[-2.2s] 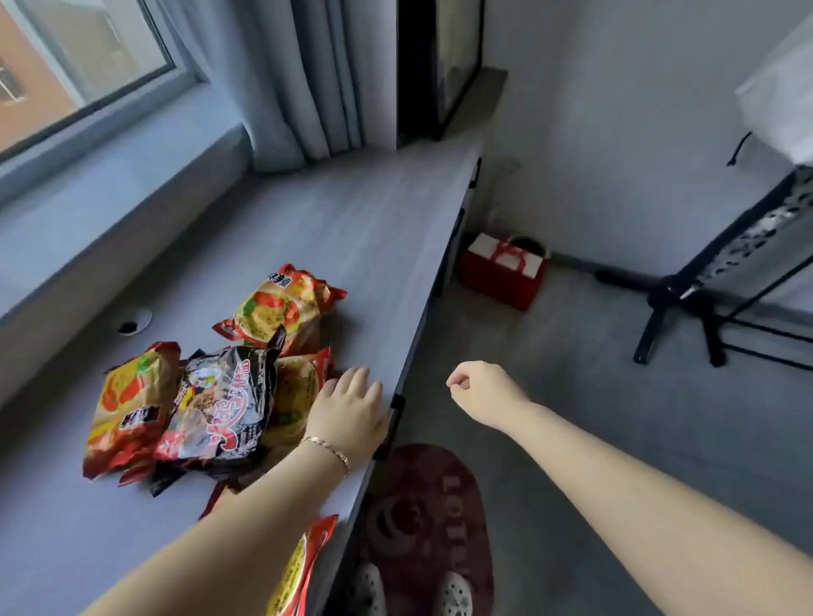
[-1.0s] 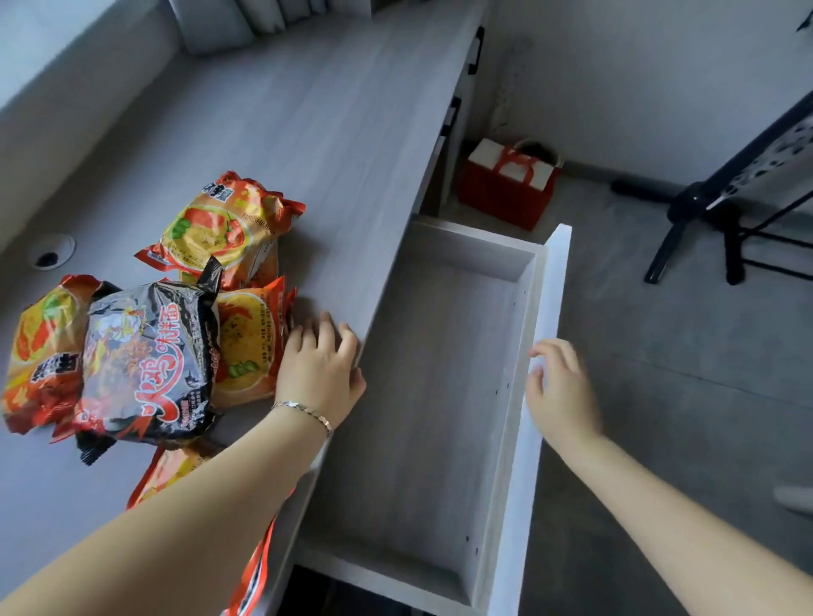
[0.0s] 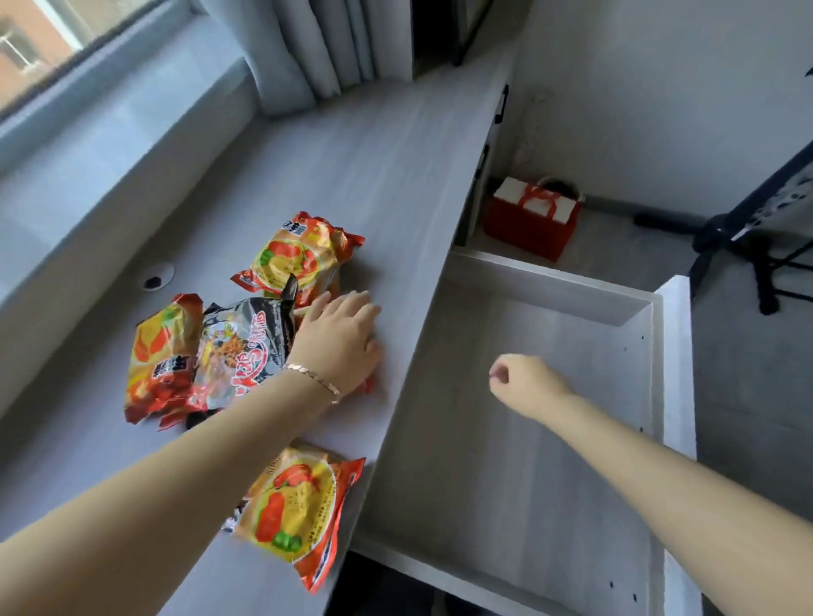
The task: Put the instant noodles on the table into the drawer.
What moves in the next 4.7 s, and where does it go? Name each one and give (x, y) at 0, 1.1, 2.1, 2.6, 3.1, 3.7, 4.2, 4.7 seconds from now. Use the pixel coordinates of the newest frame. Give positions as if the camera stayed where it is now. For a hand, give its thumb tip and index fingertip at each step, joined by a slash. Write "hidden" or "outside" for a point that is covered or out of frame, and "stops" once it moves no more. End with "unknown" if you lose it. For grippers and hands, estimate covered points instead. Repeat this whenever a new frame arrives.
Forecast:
black noodle packet: (241, 356) (400, 333) (477, 396) (456, 406) stops
orange noodle packet: hidden (522, 347) (562, 375) (562, 375) (562, 375) (562, 375) hidden hidden
orange noodle packet: (295, 508) (295, 508) (295, 508) (267, 505) (511, 387) (547, 376) (552, 380) (552, 380)
orange noodle packet: hidden (294, 366) (294, 366) (314, 358) (350, 361) (471, 376) (453, 421) (453, 421)
orange noodle packet: (301, 300) (301, 300) (301, 300) (301, 300) (301, 300) (301, 300) (301, 300) (324, 312)
left hand: (381, 330)/(383, 295) (434, 389)/(402, 294) (432, 385)/(433, 357) (308, 402)/(295, 340) (358, 392)/(317, 353) (501, 403)/(461, 373) (324, 280)/(265, 239) (318, 300)/(272, 257)
right hand: (494, 377)/(491, 374) (553, 349)/(537, 344) (494, 395)/(485, 387) (279, 470)/(312, 440) (535, 386)/(546, 390) (559, 383)/(545, 376) (364, 304)/(366, 303) (325, 310)/(329, 317)

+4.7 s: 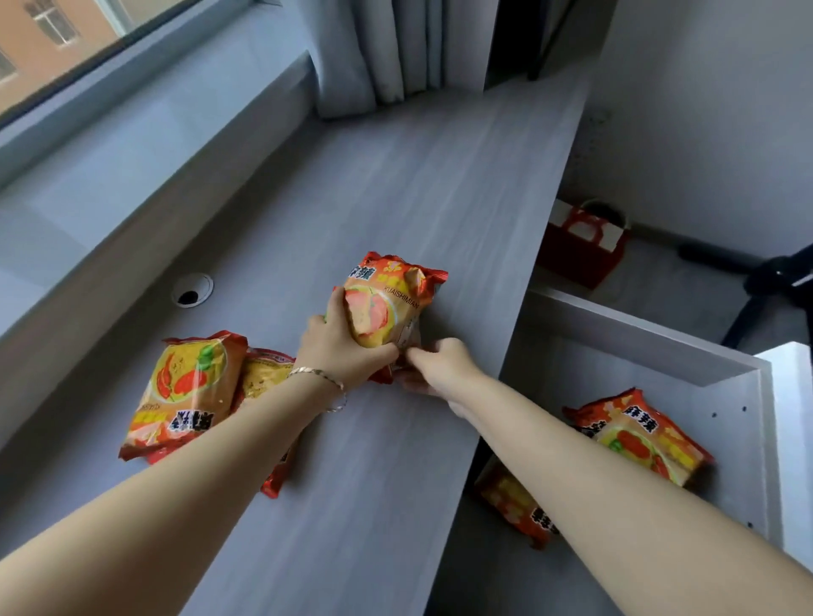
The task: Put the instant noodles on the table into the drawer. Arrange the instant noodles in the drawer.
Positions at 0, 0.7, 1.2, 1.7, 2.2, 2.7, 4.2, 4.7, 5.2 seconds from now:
orange noodle packet: (514, 502) (514, 502) (514, 502) (514, 502) (514, 502) hidden (540, 490) (571, 560) (469, 590)
orange noodle packet: (385, 301) (586, 404) (552, 416) stops
orange noodle packet: (400, 356) (651, 407) (631, 386) stops
orange noodle packet: (184, 391) (184, 391) (184, 391) (206, 384) (360, 385) (581, 528) (538, 615) (538, 615) hidden
orange noodle packet: (264, 400) (264, 400) (264, 400) (275, 418) (466, 392) (643, 431) (654, 451) stops
left hand: (401, 345)/(346, 285) (631, 444)/(552, 376) (495, 393)/(490, 383) (241, 415)/(151, 380) (380, 439)/(325, 372) outside/(569, 465) (520, 474)/(507, 503) (573, 530)/(540, 478) (450, 508)/(469, 461)
right hand: (403, 354)/(403, 360) (681, 440)/(666, 441) (562, 413)/(547, 405) (281, 424)/(306, 443) (508, 386)/(493, 412) (644, 446)/(631, 451) (544, 517)/(540, 525) (592, 539)/(579, 522) (485, 559)/(490, 532)

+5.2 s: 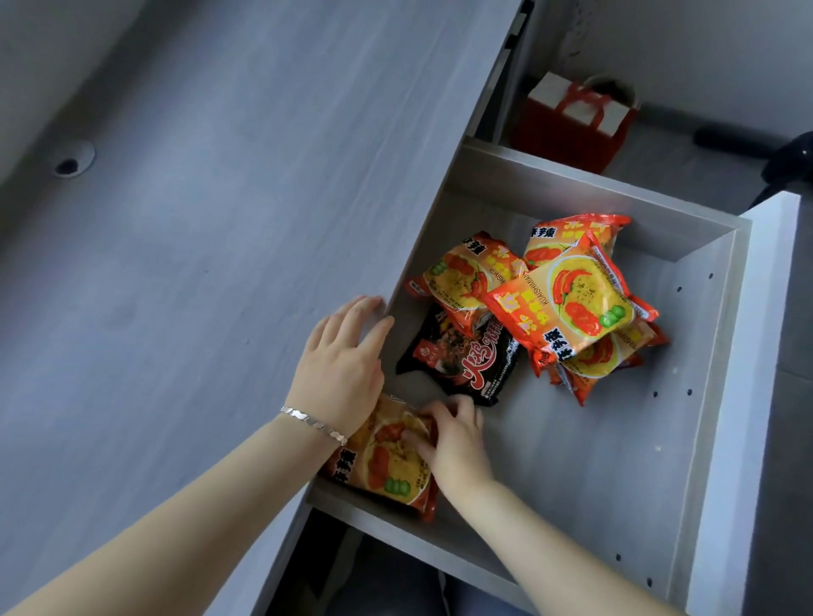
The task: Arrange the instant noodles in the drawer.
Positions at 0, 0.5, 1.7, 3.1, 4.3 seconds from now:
orange noodle packet: (603, 349) (603, 349) (603, 349) (605, 352) (504, 501)
orange noodle packet: (385, 455) (388, 458) (407, 448) stops
orange noodle packet: (568, 305) (568, 305) (549, 438) (505, 495) hidden
left hand: (360, 378)/(380, 331) (362, 380)/(380, 335) (526, 399)/(511, 391) (471, 374)/(483, 370) (481, 365)/(469, 359)
right hand: (405, 428)/(418, 407) (415, 416)/(415, 389) (558, 407)/(566, 391) (622, 359)/(627, 378) (520, 389)/(527, 410)

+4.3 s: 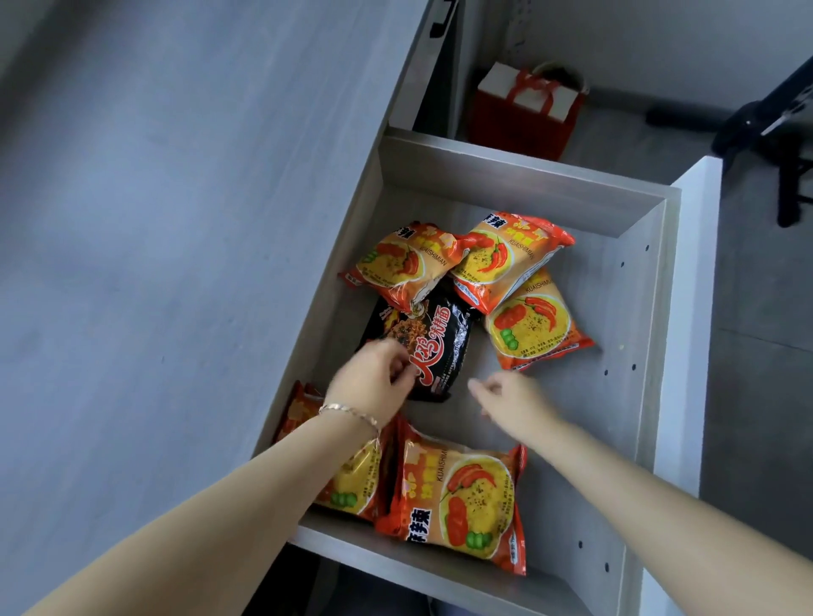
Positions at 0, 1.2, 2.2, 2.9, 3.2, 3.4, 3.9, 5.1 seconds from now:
black noodle packet: (422, 340) (422, 340) (422, 340) (422, 340) (422, 340) (422, 340) (494, 331) (393, 272)
orange noodle packet: (406, 263) (403, 320) (378, 368) (380, 390) hidden hidden hidden hidden
orange noodle packet: (506, 258) (506, 258) (510, 239) (398, 324) (361, 361) (361, 361) (372, 364) (369, 361)
left hand: (419, 358)/(410, 354) (364, 364)/(363, 367) (390, 380)/(365, 325) (356, 374)/(317, 305) (369, 378)/(347, 305) (401, 369)/(392, 306) (411, 397)/(396, 328) (405, 389)/(341, 303)
right hand: (466, 379)/(476, 400) (407, 323)/(422, 288) (498, 256)/(558, 274) (436, 295)/(429, 295) (377, 322)/(379, 315) (411, 303)/(408, 313) (449, 361)/(532, 312) (432, 283)/(435, 271)

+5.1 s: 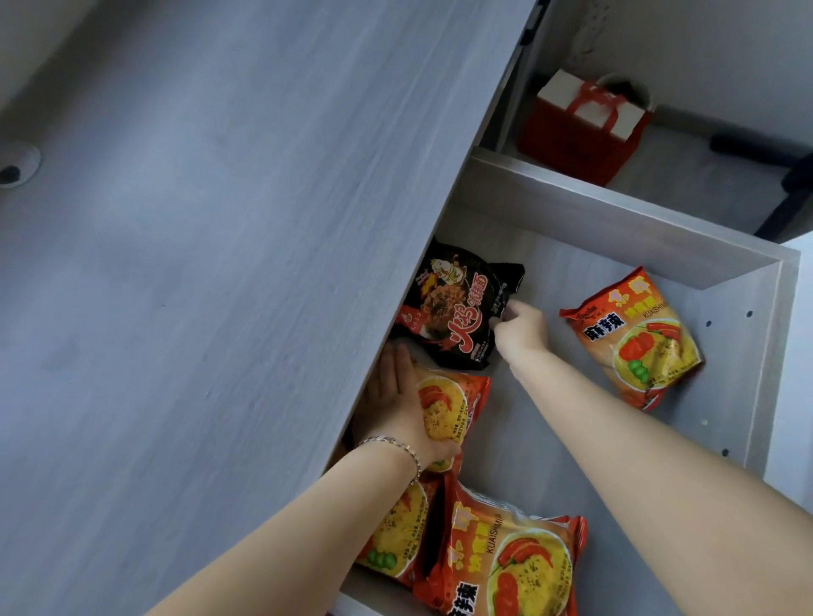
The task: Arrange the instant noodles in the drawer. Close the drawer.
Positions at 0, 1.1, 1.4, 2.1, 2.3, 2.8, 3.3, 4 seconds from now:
grey wooden drawer: (572, 413) (572, 413) (572, 413) (572, 413) (572, 413) (558, 451) (457, 403) hidden
orange noodle packet: (635, 339) (560, 411) (524, 455) (519, 464) (538, 473) (526, 464) (526, 464) hidden
left hand: (461, 443)/(397, 336) (470, 429)/(456, 358) (462, 430)/(449, 361) (491, 480)/(533, 422) (537, 463)/(536, 439) (365, 336)/(366, 280) (372, 347)/(373, 291) (357, 349)/(357, 308)
right hand: (493, 321)/(496, 305) (548, 457)/(546, 358) (521, 423)/(524, 395) (674, 440)/(648, 434) (733, 485)/(704, 464) (784, 527)/(781, 490) (552, 417)/(549, 428) (408, 337)/(380, 321)

